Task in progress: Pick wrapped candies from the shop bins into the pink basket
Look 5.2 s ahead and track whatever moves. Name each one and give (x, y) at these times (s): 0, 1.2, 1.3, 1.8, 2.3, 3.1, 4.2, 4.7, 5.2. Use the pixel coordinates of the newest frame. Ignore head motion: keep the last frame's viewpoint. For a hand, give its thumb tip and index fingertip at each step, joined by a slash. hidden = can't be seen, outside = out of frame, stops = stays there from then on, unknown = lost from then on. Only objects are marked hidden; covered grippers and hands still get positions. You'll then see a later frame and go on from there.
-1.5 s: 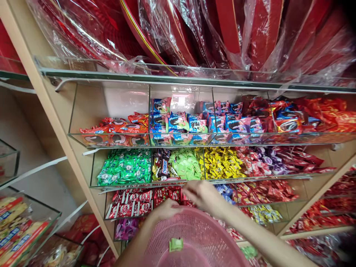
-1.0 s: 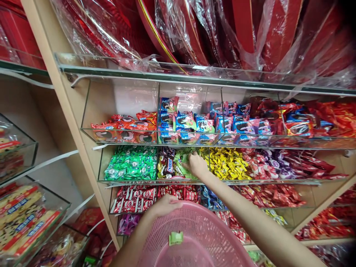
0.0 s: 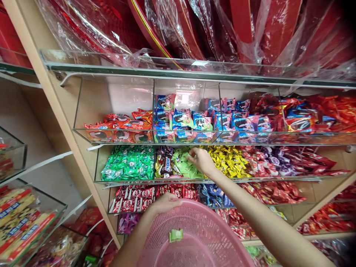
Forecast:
pink plastic basket: (190, 237) (185, 263) (186, 265) (190, 257) (189, 245) (186, 235) (183, 234) (184, 228) (183, 227)
light green wrapped candy: (176, 235) (174, 240) (174, 241) (176, 239) (173, 238) (170, 234) (167, 232) (170, 231) (168, 234)
left hand: (183, 202)/(178, 209) (185, 208)/(177, 214) (186, 208)/(178, 214) (188, 207)/(179, 212) (181, 205)/(174, 211) (177, 202)/(169, 207) (174, 200)/(166, 206) (176, 201)/(169, 206) (174, 201)/(167, 208)
right hand: (188, 156)/(190, 157) (177, 236)/(175, 236) (176, 239)/(175, 238) (177, 243)/(176, 232) (185, 154)/(182, 154) (183, 158)/(180, 156) (181, 159)/(177, 153) (189, 159)/(184, 156) (187, 159)/(181, 156)

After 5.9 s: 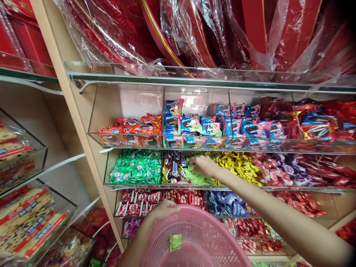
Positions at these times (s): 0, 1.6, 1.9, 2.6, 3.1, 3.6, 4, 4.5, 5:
pink plastic basket: hidden (194, 245) (195, 246) (194, 248) (192, 245) (192, 246) (193, 248) (195, 254) outside
right hand: (195, 170)/(191, 166) (195, 166)/(192, 162) (194, 167)/(189, 162) (192, 168)/(189, 165) (192, 168)/(188, 166) (194, 171)/(193, 170) (195, 169)/(190, 167) (195, 167)/(187, 163) (181, 240)/(169, 240)

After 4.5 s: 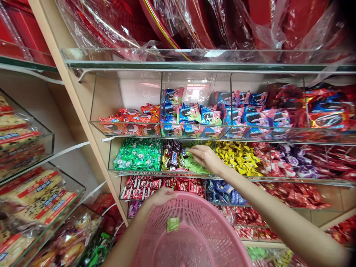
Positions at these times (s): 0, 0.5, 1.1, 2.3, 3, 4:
pink plastic basket: (190, 233) (190, 244) (190, 248) stops
handful of light green wrapped candies: (190, 153) hidden hidden (187, 229) (184, 227) (188, 230)
left hand: (179, 194)/(173, 201) (184, 196)/(175, 200) (184, 198)/(174, 203) stops
right hand: (193, 156)/(185, 152) (177, 219)/(166, 219) unknown

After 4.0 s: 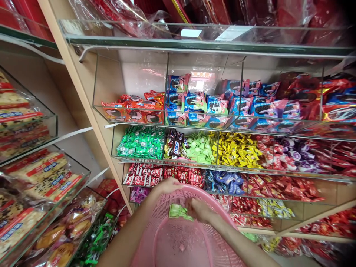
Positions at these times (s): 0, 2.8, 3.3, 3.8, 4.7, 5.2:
pink plastic basket: (187, 231) (192, 219) hidden hidden (190, 223) (191, 224)
handful of light green wrapped candies: hidden hidden (202, 147) (202, 151) (185, 198) (180, 198)
right hand: (192, 212)/(189, 212) (202, 145)/(204, 147) (199, 149)/(205, 151) (201, 152)/(203, 152) (189, 199)/(192, 201) (185, 199)/(182, 200)

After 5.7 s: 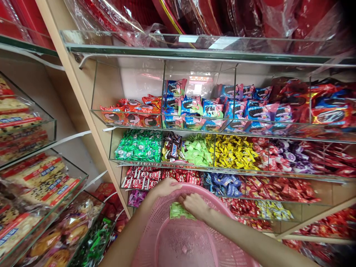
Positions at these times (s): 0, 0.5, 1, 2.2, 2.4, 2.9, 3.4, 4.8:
pink plastic basket: (189, 231) (190, 231) (190, 230) (190, 216) (189, 216) (190, 216) (189, 213) (189, 212)

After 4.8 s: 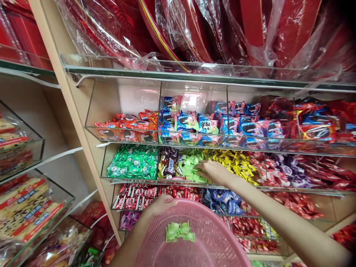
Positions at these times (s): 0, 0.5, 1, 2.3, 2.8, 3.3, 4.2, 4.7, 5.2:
pink plastic basket: (189, 237) (190, 238) (190, 249) (191, 249) (190, 250) (190, 248) (189, 245) (188, 243) (185, 238)
light green wrapped candy: (171, 234) (172, 234) (172, 233) (172, 237) (171, 235) (170, 237) (169, 242) (168, 240) (166, 240)
handful of light green wrapped candies: (187, 235) (188, 235) (187, 234) (188, 239) (188, 237) (187, 239) (187, 243) (186, 242) (184, 240)
handful of light green wrapped candies: (179, 227) (179, 227) (178, 228) (180, 232) (179, 231) (179, 233) (177, 237) (177, 236) (175, 235)
handful of light green wrapped candies: (197, 169) (198, 166) (184, 208) (174, 250) (173, 248) (172, 251) (171, 258) (171, 256) (169, 255)
right hand: (199, 171)/(198, 171) (198, 168)/(199, 169) (189, 208)/(185, 208) unknown

